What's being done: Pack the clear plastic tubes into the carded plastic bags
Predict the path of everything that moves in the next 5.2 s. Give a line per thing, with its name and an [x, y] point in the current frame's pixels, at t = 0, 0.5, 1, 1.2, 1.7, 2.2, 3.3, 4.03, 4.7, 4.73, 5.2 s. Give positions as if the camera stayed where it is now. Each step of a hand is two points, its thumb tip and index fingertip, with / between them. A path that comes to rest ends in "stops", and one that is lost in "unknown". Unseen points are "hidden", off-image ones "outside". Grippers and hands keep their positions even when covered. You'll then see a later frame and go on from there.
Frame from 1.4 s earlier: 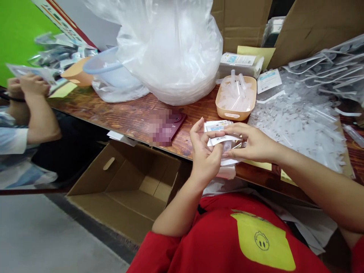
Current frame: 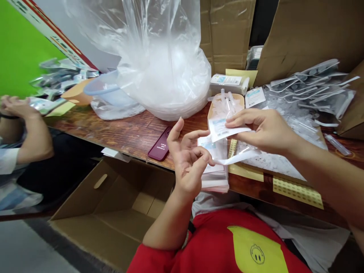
clear carded plastic bag: [231, 140] [261, 98] [258, 100] stops
clear carded plastic bag: [213, 161] [213, 161] [214, 156] [214, 156] [212, 153] [212, 151] [219, 158] [276, 68] hidden hidden hidden
small bunch of clear plastic tubes: hidden hidden [268, 121] [235, 104] [229, 112] [230, 158] [221, 164] [276, 75] hidden hidden hidden
left hand: [209, 151]/[184, 121] [212, 168]/[214, 155] [205, 170]/[213, 155] [207, 167]/[214, 155] [206, 161]/[208, 147] [208, 153]/[203, 141] [214, 159]/[200, 138] [208, 162]/[210, 154] [210, 166]/[212, 155] [209, 166]/[212, 156] [203, 169]/[211, 158]
right hand: [231, 133]/[226, 128] [264, 92]/[270, 84] [271, 122]/[265, 123] [246, 108]/[236, 112] [232, 115]/[228, 114] [235, 163]/[232, 155] [218, 168]/[213, 148] [272, 68]/[274, 66] unknown

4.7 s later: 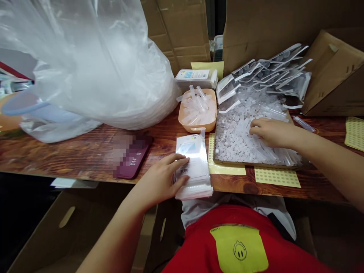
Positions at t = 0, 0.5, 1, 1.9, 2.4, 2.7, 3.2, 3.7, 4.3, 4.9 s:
clear carded plastic bag: [192, 161] [192, 162] [190, 162] [189, 160] [195, 158] [198, 159] [195, 166] [215, 134] [245, 69] hidden
small bunch of clear plastic tubes: hidden [229, 93] [200, 90] [191, 119] [199, 172] [198, 174] [197, 177] [225, 154] hidden hidden
left hand: [187, 174]/[189, 161] [181, 179]/[190, 164] [179, 178]/[187, 164] [181, 165]/[173, 153] [192, 163]/[186, 149] [197, 165]/[189, 150] [196, 181]/[191, 158] [179, 206]/[170, 165] [186, 177]/[185, 160] [182, 181]/[188, 159]

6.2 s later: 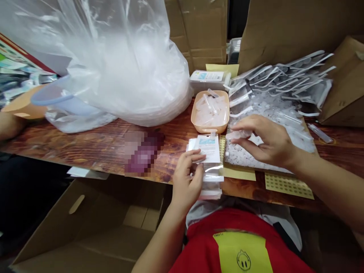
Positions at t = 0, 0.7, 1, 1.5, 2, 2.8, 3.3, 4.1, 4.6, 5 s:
clear carded plastic bag: [210, 157] [207, 171] [211, 175] [217, 185] hidden hidden hidden hidden hidden hidden
small bunch of clear plastic tubes: [238, 135] [206, 182] [213, 186] [219, 199] hidden hidden hidden hidden hidden hidden
small bunch of clear plastic tubes: hidden hidden hidden hidden hidden [250, 130] [244, 140] [221, 176] [209, 174] [212, 176]
left hand: [199, 164]/[204, 158] [202, 175]/[186, 161] [204, 180]/[186, 166] [209, 195]/[194, 171] [208, 176]/[210, 163] [199, 175]/[208, 160] [200, 170]/[208, 159] [201, 164]/[194, 152] [206, 168]/[197, 157] [205, 173]/[195, 158]
right hand: [235, 140]/[229, 133] [211, 196]/[204, 184] [215, 206]/[208, 171] [224, 187]/[221, 189] unknown

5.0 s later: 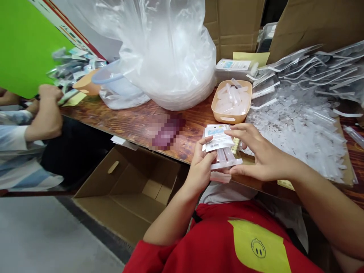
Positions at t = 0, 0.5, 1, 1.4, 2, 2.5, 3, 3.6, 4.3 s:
clear carded plastic bag: [222, 147] [217, 154] [286, 121] [329, 89] [314, 46] [312, 61] hidden hidden hidden
small bunch of clear plastic tubes: [224, 156] [221, 165] [289, 143] hidden hidden hidden hidden hidden hidden
small bunch of clear plastic tubes: hidden hidden hidden hidden hidden hidden [287, 97] [299, 105] [299, 124]
left hand: [219, 153]/[211, 140] [215, 158]/[207, 135] [225, 160]/[220, 125] [216, 154]/[216, 145] [219, 163]/[215, 147] [231, 142]/[227, 144] [240, 143]/[240, 147] [239, 143]/[243, 140] [245, 144]/[250, 143]
right hand: [229, 170]/[222, 136] [218, 152]/[217, 146] [293, 113]/[291, 111] [329, 88]/[329, 83] [324, 38]/[328, 32] [296, 82]/[288, 92] [289, 100]/[283, 101] [306, 112]/[303, 107] [308, 129]/[306, 124]

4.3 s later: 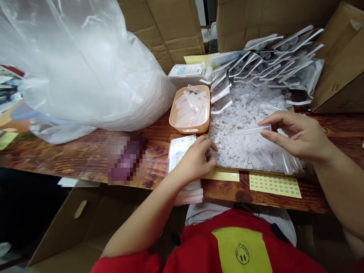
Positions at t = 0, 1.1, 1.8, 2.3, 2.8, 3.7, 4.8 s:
small bunch of clear plastic tubes: [253, 130] [254, 137] [254, 141] [247, 143] [259, 138] [242, 152] [236, 157]
left hand: [210, 158]/[216, 155] [232, 147]/[228, 143] [239, 144]/[236, 139] [238, 149]/[234, 145] [208, 156]/[206, 155] [235, 157]/[229, 152] [231, 161]/[227, 157]
right hand: [261, 135]/[259, 128] [264, 141]/[264, 132] [259, 152]/[253, 143] [257, 140]/[254, 148] [260, 142]/[257, 134] [255, 157]/[246, 153] [247, 162]/[241, 159]

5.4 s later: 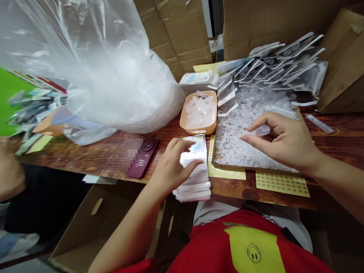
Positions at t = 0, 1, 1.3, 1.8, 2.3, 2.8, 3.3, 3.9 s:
clear carded plastic bag: [193, 163] [196, 163] [196, 163] [196, 164] [195, 166] [192, 173] [198, 173] [228, 144]
small bunch of clear plastic tubes: [257, 132] [259, 159] [260, 159] [199, 183] [192, 184] [194, 187] [198, 189] [230, 158]
left hand: [203, 161]/[197, 147] [193, 179]/[190, 167] [189, 177]/[192, 161] [182, 170]/[190, 159] [185, 173]/[185, 163] [185, 177]/[178, 164] [188, 184]/[177, 165] [182, 192]/[170, 164]
right hand: [243, 138]/[249, 135] [259, 162]/[257, 155] [263, 165]/[256, 155] [209, 203]/[200, 206] [204, 203]/[192, 201] [197, 197]/[184, 165] [194, 183]/[191, 161] [230, 140]/[223, 132]

